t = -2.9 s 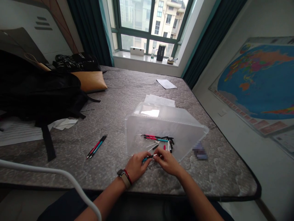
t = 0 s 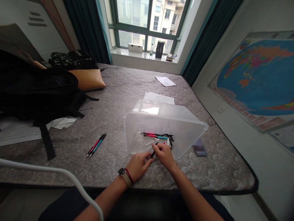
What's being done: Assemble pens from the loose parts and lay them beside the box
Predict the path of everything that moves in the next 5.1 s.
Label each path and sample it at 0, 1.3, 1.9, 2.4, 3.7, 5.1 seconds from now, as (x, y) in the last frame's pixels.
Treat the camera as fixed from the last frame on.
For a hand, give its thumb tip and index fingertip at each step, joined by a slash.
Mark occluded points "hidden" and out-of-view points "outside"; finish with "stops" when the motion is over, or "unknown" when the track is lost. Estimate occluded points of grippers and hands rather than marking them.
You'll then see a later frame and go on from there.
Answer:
left hand: (153, 160)/(154, 159) (150, 161)/(152, 158) (150, 155)/(153, 152) (150, 157)/(153, 156) (151, 161)/(153, 159) (153, 163)/(155, 162)
right hand: (153, 144)/(159, 154) (157, 139)/(156, 140) (156, 141)/(157, 141) (161, 135)/(160, 136) (172, 132)/(170, 127) (166, 139)/(163, 135)

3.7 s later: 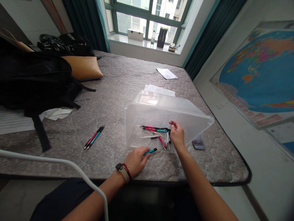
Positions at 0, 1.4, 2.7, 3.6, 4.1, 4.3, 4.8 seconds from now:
right hand: (172, 126)/(170, 122) (165, 133)/(162, 129) (163, 137)/(158, 134) (169, 137)/(165, 136) (169, 140)/(166, 139) (167, 140)/(166, 136) (166, 138)/(165, 138)

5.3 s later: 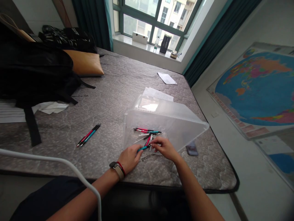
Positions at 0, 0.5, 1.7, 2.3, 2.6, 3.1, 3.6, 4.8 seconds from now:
teal pen with black grip: (144, 148) (144, 148) (144, 148) (144, 148) (144, 147) (144, 147) (142, 151) outside
left hand: (142, 151)/(145, 149) (143, 150)/(145, 150) (143, 150)/(145, 150) (142, 150)/(144, 149) (142, 150)/(144, 149) (142, 150)/(146, 149) (148, 153)/(141, 158) outside/(129, 214)
right hand: (152, 145)/(150, 145) (149, 143)/(150, 145) (150, 143)/(151, 148) (149, 144)/(150, 147) (149, 143)/(149, 147) (149, 144)/(152, 150) (148, 147)/(149, 154) (163, 162)/(163, 153)

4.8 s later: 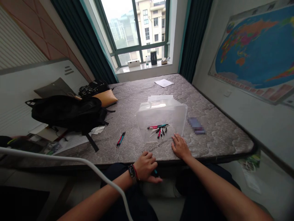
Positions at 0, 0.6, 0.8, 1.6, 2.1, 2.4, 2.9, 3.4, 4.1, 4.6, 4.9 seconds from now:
teal pen with black grip: (156, 173) (134, 156) (132, 145) (125, 137) stops
left hand: (161, 182)/(153, 169) (137, 161)/(132, 158) (134, 150)/(131, 147) (120, 142)/(122, 135) (116, 147)/(122, 141) (115, 146)/(122, 142) (121, 145)/(122, 140) (125, 142)/(121, 143) (119, 140)/(119, 138) (120, 142)/(119, 142) (121, 140)/(120, 141)
right hand: (173, 143)/(172, 137) (176, 144)/(174, 144) stops

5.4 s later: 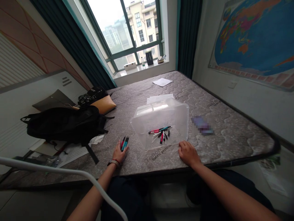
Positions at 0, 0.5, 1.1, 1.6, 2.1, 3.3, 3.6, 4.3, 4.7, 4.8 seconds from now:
red pen barrel with black grip: (162, 139) (162, 139) (162, 139) (162, 139) (162, 139) (162, 139) (162, 139) (160, 137) (154, 138) (155, 138)
left hand: (126, 146)/(120, 140) (127, 147)/(122, 140) (160, 157)/(163, 155) (164, 151)/(166, 153) (163, 148)/(165, 149) (159, 140)/(161, 140) (164, 146)/(166, 147) (158, 142)/(160, 143) (151, 134)/(156, 137) (152, 135)/(157, 137)
right hand: (181, 147)/(180, 147) (181, 147)/(180, 147) (181, 148)/(180, 148) (179, 147)/(178, 148) (162, 129)/(162, 129) (159, 126)/(162, 128) (161, 135)/(162, 135) (160, 140)/(156, 141) (155, 136)/(151, 137) (156, 136)/(151, 137)

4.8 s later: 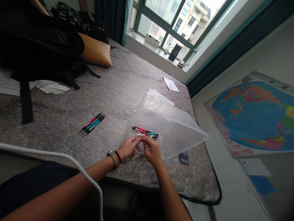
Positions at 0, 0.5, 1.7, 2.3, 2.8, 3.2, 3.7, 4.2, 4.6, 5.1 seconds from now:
red pen barrel with black grip: (139, 141) (142, 140) (142, 149) (141, 145) (142, 144) (142, 138) (136, 148) (144, 162) (143, 166) (144, 165)
left hand: (142, 138)/(143, 141) (144, 143)/(140, 141) (145, 149)/(141, 147) (146, 147)/(142, 144) (146, 147)/(142, 144) (146, 144)/(143, 142) (143, 149)/(143, 148) (142, 165)/(143, 168) (141, 167)/(142, 171) (142, 164)/(144, 168)
right hand: (145, 143)/(139, 141) (157, 139)/(156, 138) (155, 140)/(157, 139) (159, 136)/(157, 139) (162, 133)/(157, 136) (162, 133)/(157, 136) (159, 134)/(155, 137) (151, 136)/(150, 138) (149, 138)/(147, 135) (144, 138)/(144, 135)

